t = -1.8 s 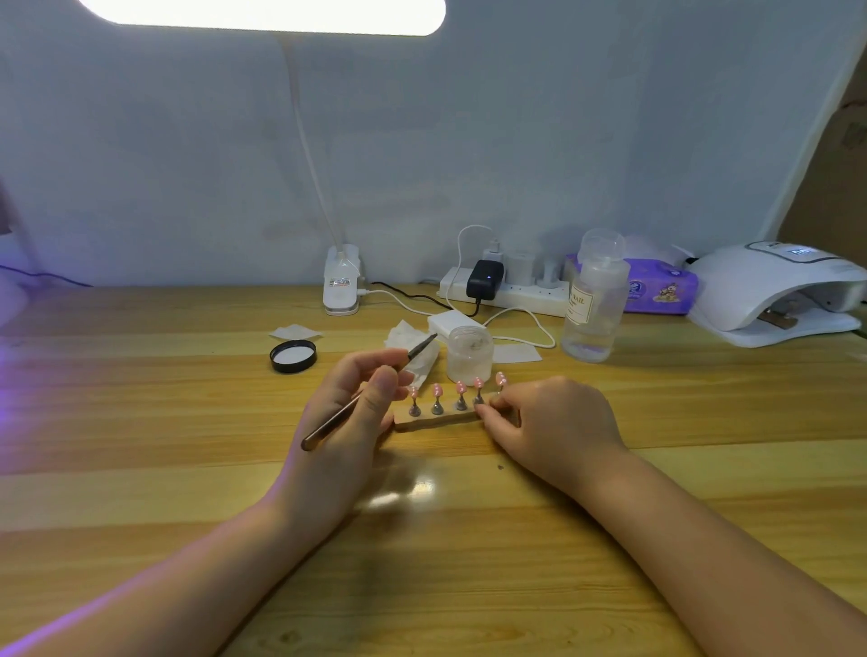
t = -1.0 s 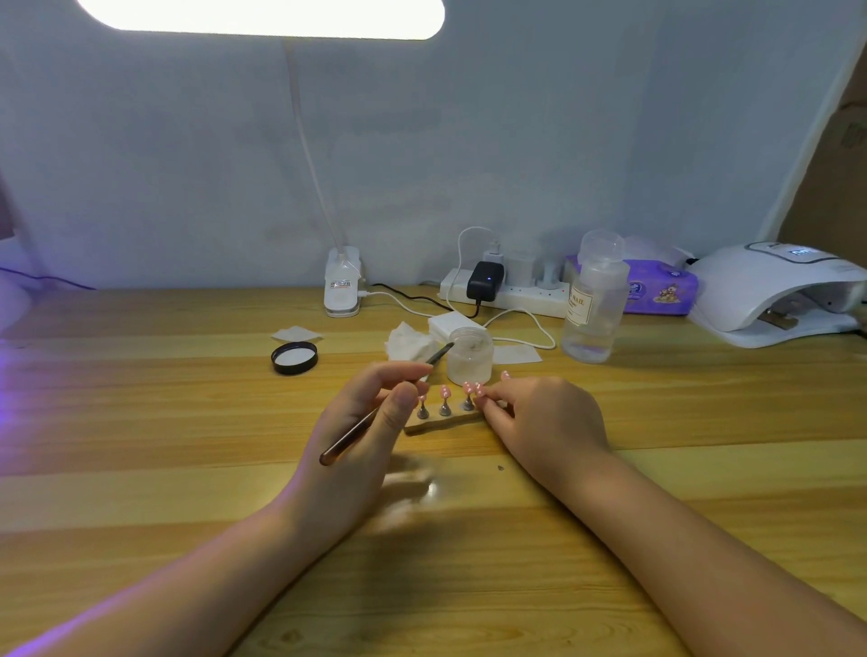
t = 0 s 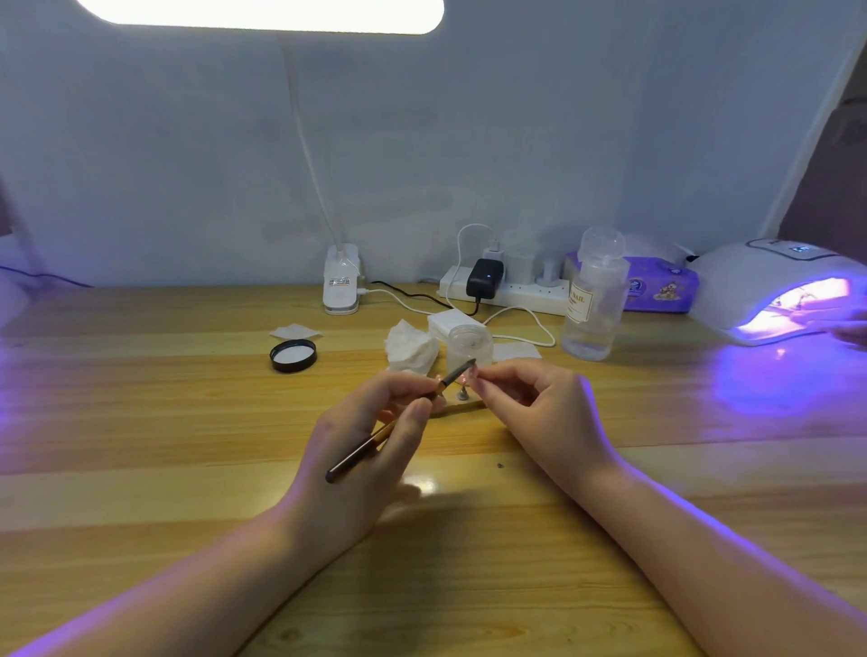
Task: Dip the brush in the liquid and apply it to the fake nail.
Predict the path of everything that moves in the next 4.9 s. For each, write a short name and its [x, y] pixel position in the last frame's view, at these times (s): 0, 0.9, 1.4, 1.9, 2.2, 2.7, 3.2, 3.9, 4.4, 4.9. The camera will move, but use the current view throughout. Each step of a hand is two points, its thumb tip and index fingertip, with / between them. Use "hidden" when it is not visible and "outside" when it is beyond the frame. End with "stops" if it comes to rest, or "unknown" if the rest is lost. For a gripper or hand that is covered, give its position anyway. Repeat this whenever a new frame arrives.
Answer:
brown-handled nail brush: [400, 420] [383, 423] [385, 411] [386, 417] [383, 408] [396, 430] [400, 431] [389, 431] [389, 419] [386, 416]
left hand: [430, 405]/[443, 389] [405, 397]/[427, 399] [408, 388]/[430, 376] [409, 389]/[438, 375] [407, 390]/[428, 381] [424, 407]/[444, 397] [427, 409]/[449, 399] [416, 403]/[440, 397] [418, 398]/[433, 390] [412, 391]/[441, 373]

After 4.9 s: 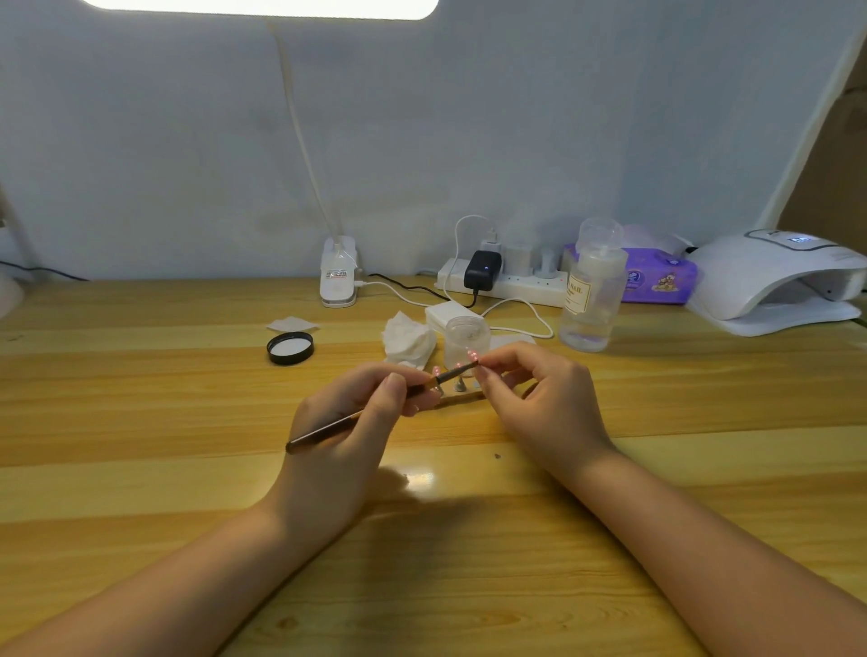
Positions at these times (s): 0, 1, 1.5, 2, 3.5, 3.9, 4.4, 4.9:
brown-handled nail brush: [382, 406] [380, 395] [382, 398] [382, 400] [386, 414] [389, 423] [378, 384] [391, 383]
left hand: [408, 381]/[437, 363] [404, 370]/[420, 365] [406, 378]/[425, 370] [411, 381]/[432, 363] [410, 396]/[429, 382] [412, 400]/[434, 391] [408, 394]/[409, 356] [416, 415]/[415, 352]

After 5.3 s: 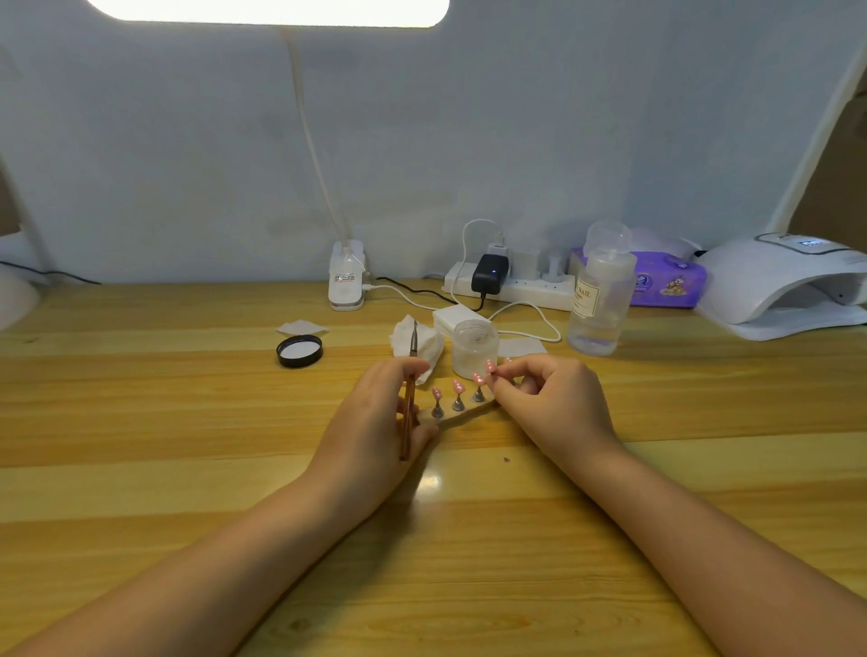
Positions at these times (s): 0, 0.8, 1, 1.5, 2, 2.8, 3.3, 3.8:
brown-handled nail brush: [409, 390] [406, 393] [406, 391] [410, 391] [419, 390] [438, 273] [465, 293] [457, 275]
pink fake nail on metal stand: [492, 370] [497, 378] [499, 377] [522, 375] stops
pink fake nail on metal stand: [478, 385] [478, 385] [478, 385] [486, 383] [489, 382] [506, 374] stops
left hand: [436, 425]/[431, 359] [431, 421]/[428, 360] [429, 416]/[426, 361] [433, 421]/[431, 362] [449, 409]/[437, 357] [453, 274]/[457, 283] [476, 299]/[468, 309] [464, 267]/[464, 286]
right hand: [483, 372]/[489, 379] [491, 385]/[497, 397] [492, 387]/[499, 399] [477, 383]/[478, 389] [480, 387]/[480, 388] [477, 382]/[482, 392] stops

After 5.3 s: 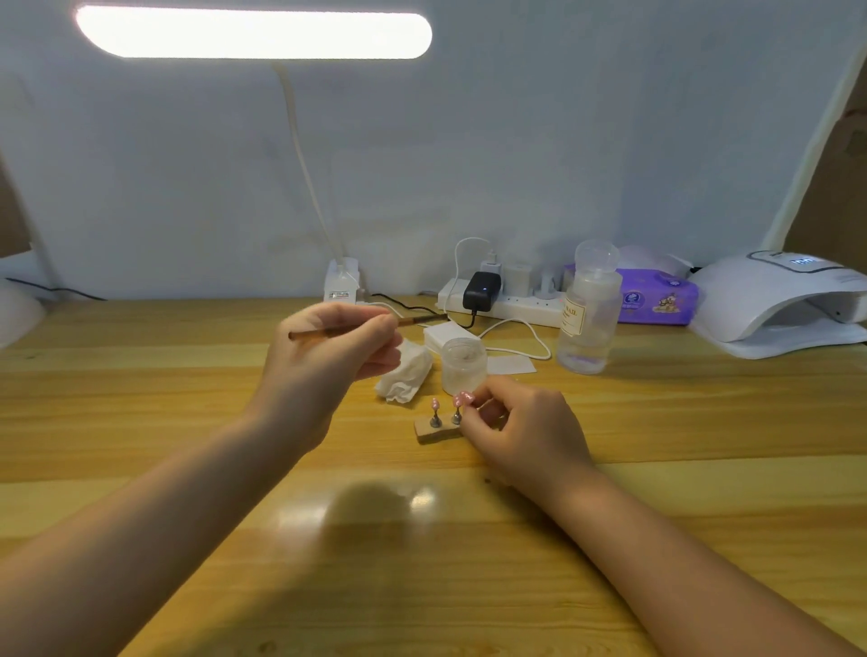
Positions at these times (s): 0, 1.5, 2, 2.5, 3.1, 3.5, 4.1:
brown-handled nail brush: [368, 326] hidden [390, 453] [389, 455] [383, 446] [382, 453] [385, 444]
pink fake nail on metal stand: [467, 400] [466, 387] stops
right hand: [460, 405]/[463, 408] [472, 391]/[464, 386] stops

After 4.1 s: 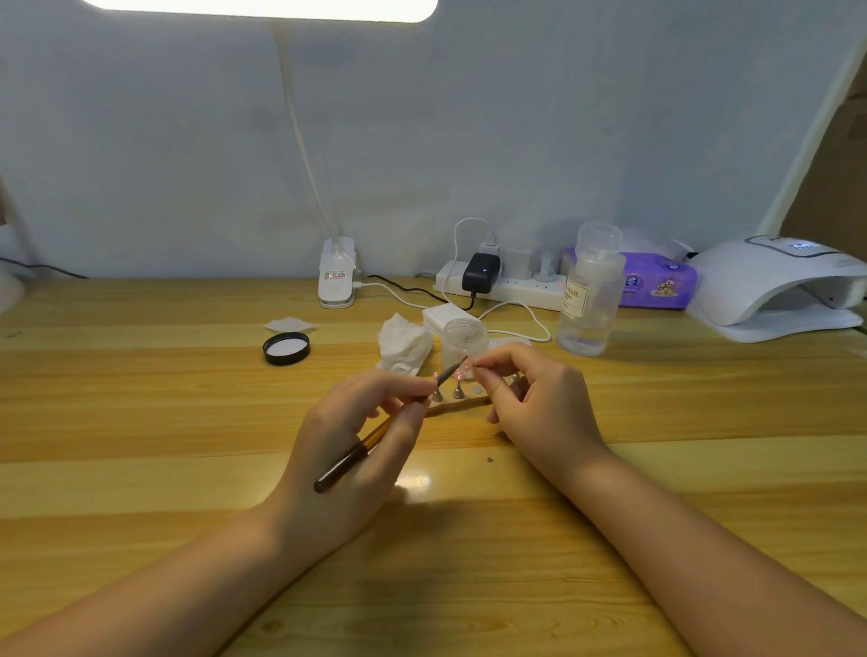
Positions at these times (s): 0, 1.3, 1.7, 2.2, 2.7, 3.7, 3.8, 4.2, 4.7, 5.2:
brown-handled nail brush: [392, 423] [383, 404] [387, 412] [384, 407] [381, 424] [389, 429] [388, 418] [384, 418] [382, 417] [381, 404]
left hand: [420, 405]/[438, 385] [408, 395]/[426, 368] [416, 402]/[433, 380] [415, 399]/[430, 376] [413, 409]/[434, 392] [420, 416]/[441, 400] [417, 405]/[438, 384] [413, 402]/[434, 385] [408, 416]/[414, 429] [401, 394]/[423, 368]

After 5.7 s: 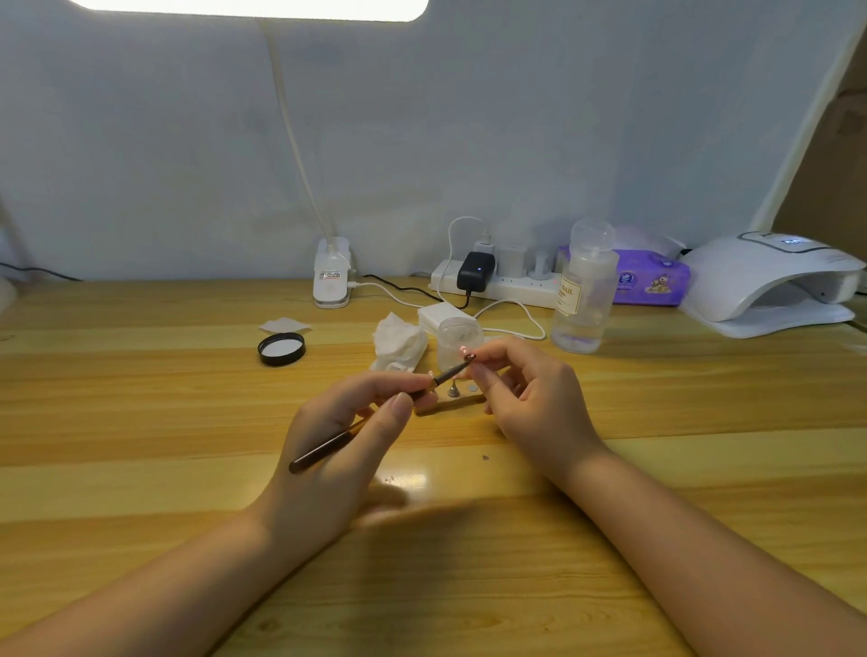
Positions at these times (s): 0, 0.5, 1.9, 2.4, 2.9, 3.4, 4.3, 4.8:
left hand: [406, 401]/[430, 381] [404, 397]/[426, 373] [414, 404]/[427, 383] [412, 403]/[427, 380] [421, 403]/[434, 378] [418, 406]/[435, 383] [395, 387]/[418, 375] [405, 396]/[420, 379]

